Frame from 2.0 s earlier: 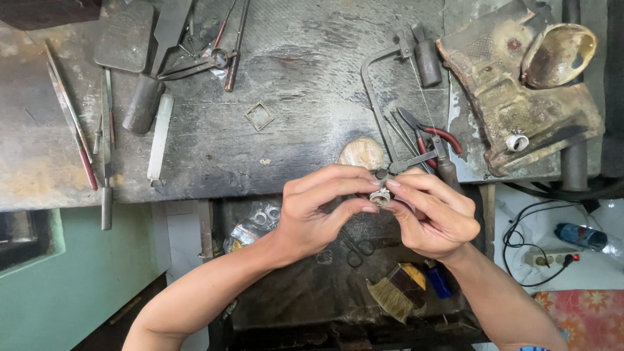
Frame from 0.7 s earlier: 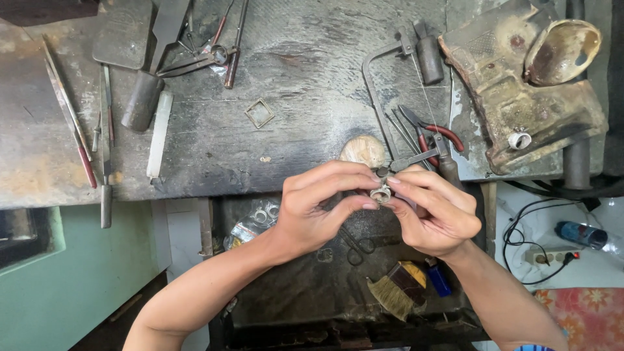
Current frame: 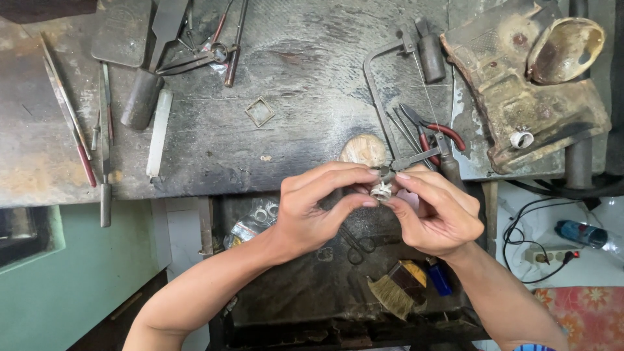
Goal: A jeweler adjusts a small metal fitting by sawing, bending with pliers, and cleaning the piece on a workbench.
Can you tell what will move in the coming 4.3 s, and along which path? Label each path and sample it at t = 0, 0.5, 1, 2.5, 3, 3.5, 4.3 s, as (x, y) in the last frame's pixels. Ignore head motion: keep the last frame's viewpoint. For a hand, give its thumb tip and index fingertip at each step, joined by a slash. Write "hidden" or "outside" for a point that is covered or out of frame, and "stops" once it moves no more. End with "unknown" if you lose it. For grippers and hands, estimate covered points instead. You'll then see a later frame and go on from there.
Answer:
left hand: (376, 195)/(376, 176) (383, 208)/(381, 172) (379, 202)/(379, 169) (368, 187)/(383, 149) (367, 188)/(384, 151) (362, 189)/(382, 154) (369, 194)/(374, 148)
right hand: (386, 190)/(397, 180) (384, 187)/(402, 186) (394, 189)/(406, 186) (384, 203)/(402, 184) (389, 209)/(406, 185) (416, 213)/(412, 200) (405, 213)/(409, 196)

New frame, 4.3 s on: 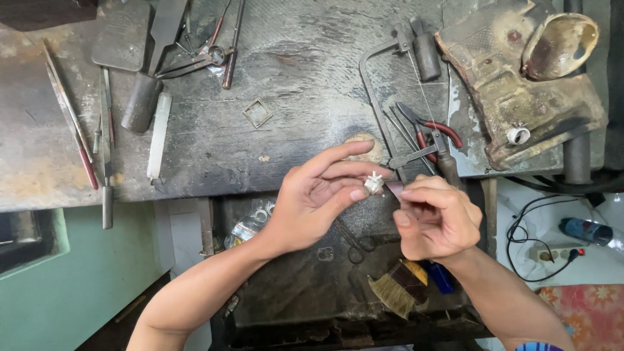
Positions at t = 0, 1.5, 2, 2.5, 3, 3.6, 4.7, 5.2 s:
wide silver ring with pronged fitting: (373, 183) (379, 188) (380, 187) (373, 179) (372, 180) (369, 172) (371, 175) (363, 166)
left hand: (365, 191)/(370, 146) (374, 201)/(371, 161) (374, 199)/(371, 162) (362, 184)/(368, 148) (364, 187)/(363, 139) (366, 183)/(352, 133) (365, 183)/(359, 148) (357, 180)/(350, 143)
right hand: (402, 210)/(406, 193) (386, 197)/(393, 181) (385, 196)/(392, 180) (383, 199)/(393, 178) (383, 200)/(398, 175) (371, 179)/(375, 165) (371, 178)/(378, 166) (499, 134)/(514, 121)

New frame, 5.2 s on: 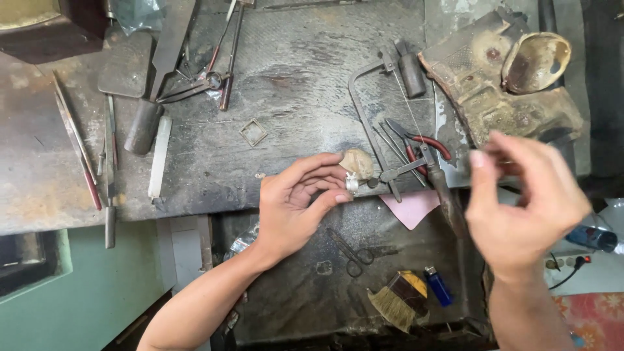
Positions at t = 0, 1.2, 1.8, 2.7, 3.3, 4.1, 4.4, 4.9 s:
wide silver ring with pronged fitting: (352, 181) (276, 135) (353, 191) (356, 194) (358, 197) (357, 190) stops
left hand: (347, 195)/(339, 159) (275, 147)/(248, 112) (352, 200)/(341, 175) (352, 196)/(352, 192) (353, 200)/(354, 198) (352, 198)/(352, 183) (352, 197)/(351, 183) (349, 197)/(348, 178)
right hand: (480, 147)/(493, 135) (313, 219)/(320, 222) (362, 194)/(368, 177) (357, 196)/(362, 187) (359, 197)/(365, 190) (360, 193)/(367, 182) (358, 191)/(366, 184) (362, 193)/(376, 177)

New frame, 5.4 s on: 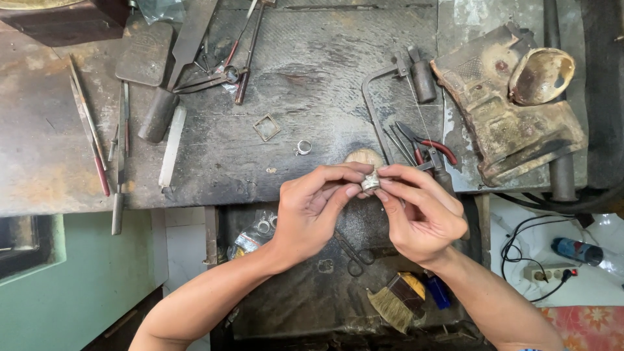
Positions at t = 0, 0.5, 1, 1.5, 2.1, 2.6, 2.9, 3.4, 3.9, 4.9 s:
wide silver ring with pronged fitting: (370, 182) (370, 181) (367, 178) (367, 178) (354, 157) (356, 160) (361, 167) (366, 177) stops
left hand: (356, 183)/(360, 177) (367, 192)/(368, 168) (369, 189)/(369, 165) (367, 189)/(366, 166) (357, 183)/(351, 152) (359, 185)/(351, 153) (364, 191)/(358, 157) (365, 190)/(365, 164) (356, 180)/(360, 165) (362, 188)/(365, 162)
right hand: (376, 182)/(381, 183) (371, 183)/(378, 189) (369, 183)/(376, 164) (371, 183)/(376, 168) (372, 182)/(386, 161) (389, 173)/(391, 169) (374, 178)/(382, 167) (373, 181)/(377, 168) (373, 181)/(380, 182) (391, 179)/(393, 180)

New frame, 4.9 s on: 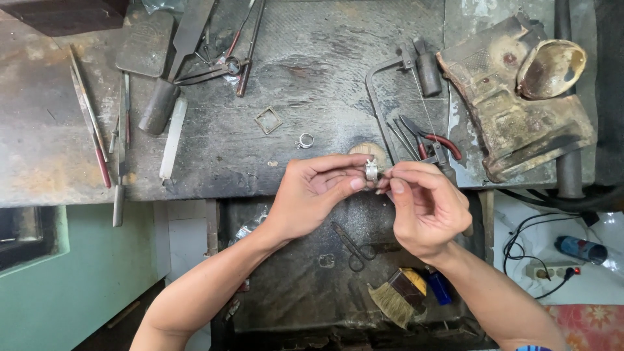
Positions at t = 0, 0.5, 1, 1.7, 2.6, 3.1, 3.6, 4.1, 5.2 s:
wide silver ring with pronged fitting: (371, 171) (372, 172) (372, 178) (373, 179) (375, 173) (411, 170) (519, 161) (516, 162) (512, 162)
left hand: (364, 182)/(367, 156) (368, 188)/(369, 159) (369, 188)/(371, 162) (368, 190)/(373, 167) (365, 181)/(369, 160) (365, 179)/(367, 166) (362, 181)/(360, 172) stops
right hand: (394, 173)/(396, 174) (385, 175)/(391, 175) (371, 177)/(382, 179) (372, 180)/(383, 184) (376, 174)/(387, 173) (418, 171)/(425, 173) (513, 168)/(525, 169) (511, 169)/(522, 169) (507, 170)/(520, 168)

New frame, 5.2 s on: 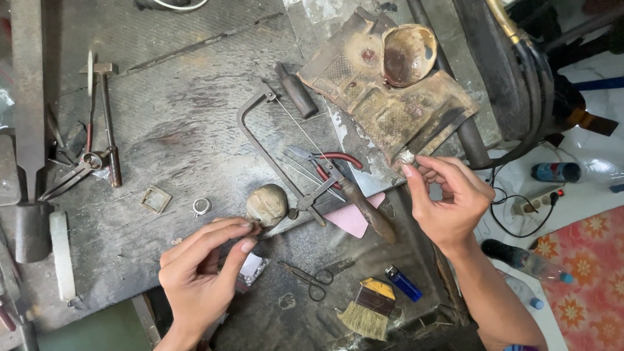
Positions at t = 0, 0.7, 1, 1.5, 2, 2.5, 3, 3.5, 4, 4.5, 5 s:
jeweler's saw with wooden handle: (318, 192) (318, 192) (318, 192) (318, 192) (318, 192) (310, 193) (234, 83) (205, 78) (185, 85) stops
small dark metal scissors: (308, 280) (308, 280) (308, 280) (308, 280) (308, 280) (308, 280) (308, 280) (308, 280) (307, 275) (297, 289) (262, 264)
left hand: (254, 237)/(248, 233) (257, 270)/(253, 251) (346, 334)/(357, 330) (198, 285)/(180, 267) (171, 285)/(180, 270) (196, 295)/(201, 291) (209, 297)/(214, 290) (202, 292)/(206, 289) (190, 292)/(194, 293) (200, 264)/(200, 261) (219, 264)/(209, 250)
right hand: (406, 165)/(417, 159) (436, 169)/(441, 157) (350, 293)/(343, 273) (311, 290)/(299, 268) (352, 220)/(363, 201) (345, 203)/(357, 182) (265, 101)/(281, 104) (225, 92)/(246, 101) (319, 294)/(321, 270) (311, 297)/(289, 287) (246, 292)/(269, 262)

